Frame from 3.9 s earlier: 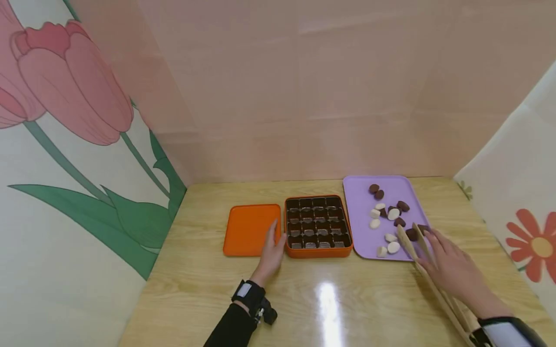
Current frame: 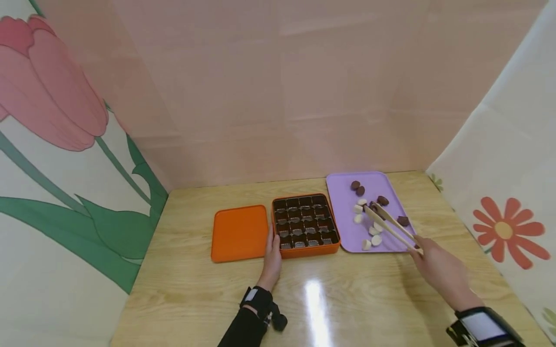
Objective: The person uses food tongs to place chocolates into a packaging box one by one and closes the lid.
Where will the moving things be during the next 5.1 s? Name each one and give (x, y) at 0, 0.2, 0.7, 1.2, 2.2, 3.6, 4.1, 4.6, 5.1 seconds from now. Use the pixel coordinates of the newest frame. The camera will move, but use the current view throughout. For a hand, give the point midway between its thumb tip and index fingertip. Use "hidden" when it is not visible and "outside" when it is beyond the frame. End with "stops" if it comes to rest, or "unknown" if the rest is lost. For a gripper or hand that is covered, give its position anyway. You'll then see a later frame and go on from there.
wooden food tongs: (412, 242) (391, 233) (348, 222) (322, 224) (321, 223) (430, 244) (447, 252) (445, 251) (439, 249)
dark chocolate piece: (373, 208) (352, 203) (310, 198) (282, 205) stops
right hand: (425, 245) (404, 233) (360, 222) (333, 222) (332, 223) (441, 245) (458, 254) (458, 253) (450, 252)

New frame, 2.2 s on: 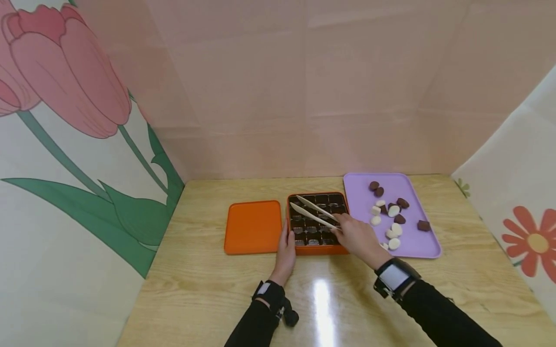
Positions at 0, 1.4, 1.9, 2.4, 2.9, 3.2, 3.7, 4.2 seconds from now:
wooden food tongs: (336, 223) (453, 252) (471, 262) (470, 261) (463, 258) (464, 258) (450, 248) (411, 231)
dark chocolate piece: (424, 226) (424, 226) (424, 226) (424, 226) (421, 224) (421, 224) (407, 212) (369, 202)
right hand: (347, 223) (465, 255) (484, 265) (484, 264) (475, 262) (475, 262) (460, 250) (421, 231)

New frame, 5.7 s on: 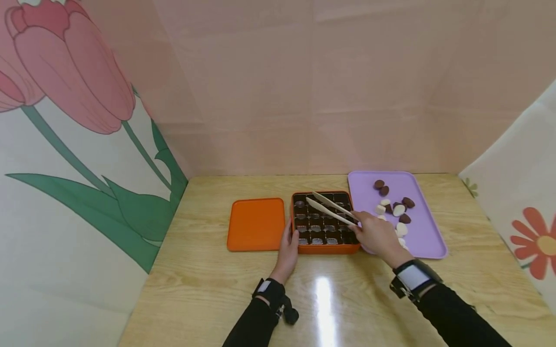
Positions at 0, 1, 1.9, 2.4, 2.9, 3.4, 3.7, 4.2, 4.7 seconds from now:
wooden food tongs: (354, 221) (416, 230) (453, 252) stops
right hand: (365, 220) (426, 230) (462, 251) stops

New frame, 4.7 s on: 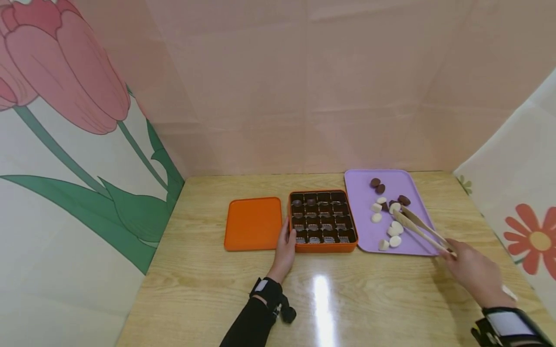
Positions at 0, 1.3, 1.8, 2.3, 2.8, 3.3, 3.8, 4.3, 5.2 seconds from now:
wooden food tongs: (449, 250) (383, 221) (366, 220) (365, 219) (373, 220) (426, 224) (451, 230) (446, 226) (442, 224)
dark chocolate piece: (401, 211) (338, 193) (323, 196) (323, 197) (324, 201) stops
dark chocolate piece: (404, 200) (404, 200) (404, 200) (404, 200) (404, 200) (404, 200) (404, 200) (405, 197) (393, 189)
right hand: (455, 247) (392, 218) (375, 218) (374, 219) (382, 217) (433, 221) (456, 229) (452, 227) (448, 222)

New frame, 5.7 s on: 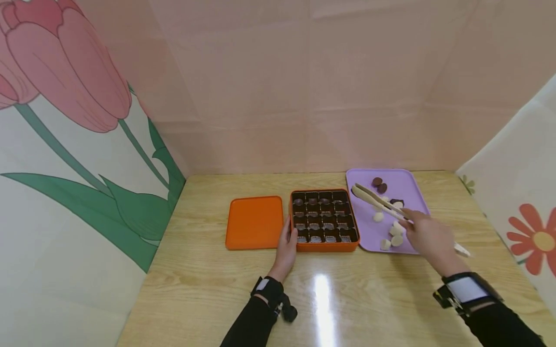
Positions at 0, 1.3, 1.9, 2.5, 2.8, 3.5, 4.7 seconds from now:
wooden food tongs: (407, 219) (386, 219) (432, 243) (443, 259) (441, 258) (438, 254) (346, 223)
dark chocolate piece: (357, 189) (339, 197) stops
white chocolate piece: (394, 231) (394, 231) (394, 231) (394, 231) (390, 228) (383, 220) (299, 207)
right hand: (415, 216) (395, 216) (439, 240) (450, 256) (448, 256) (445, 251) (355, 220)

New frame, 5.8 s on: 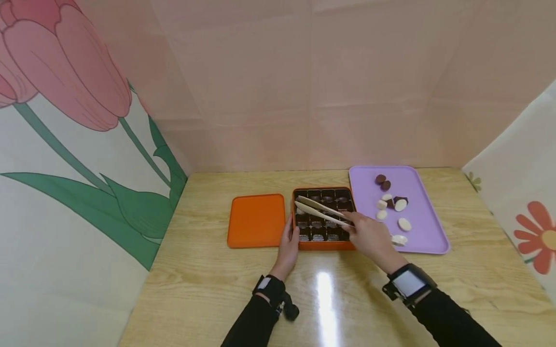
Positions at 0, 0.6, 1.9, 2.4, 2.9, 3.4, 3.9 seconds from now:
wooden food tongs: (348, 221) (408, 234) (463, 263) (459, 258) (422, 242) (381, 229) (364, 227)
white chocolate piece: (404, 225) hidden (405, 224) (401, 215) (363, 208) (326, 206) (315, 209)
right hand: (357, 220) (415, 231) (467, 259) (462, 252) (428, 238) (386, 227) (373, 225)

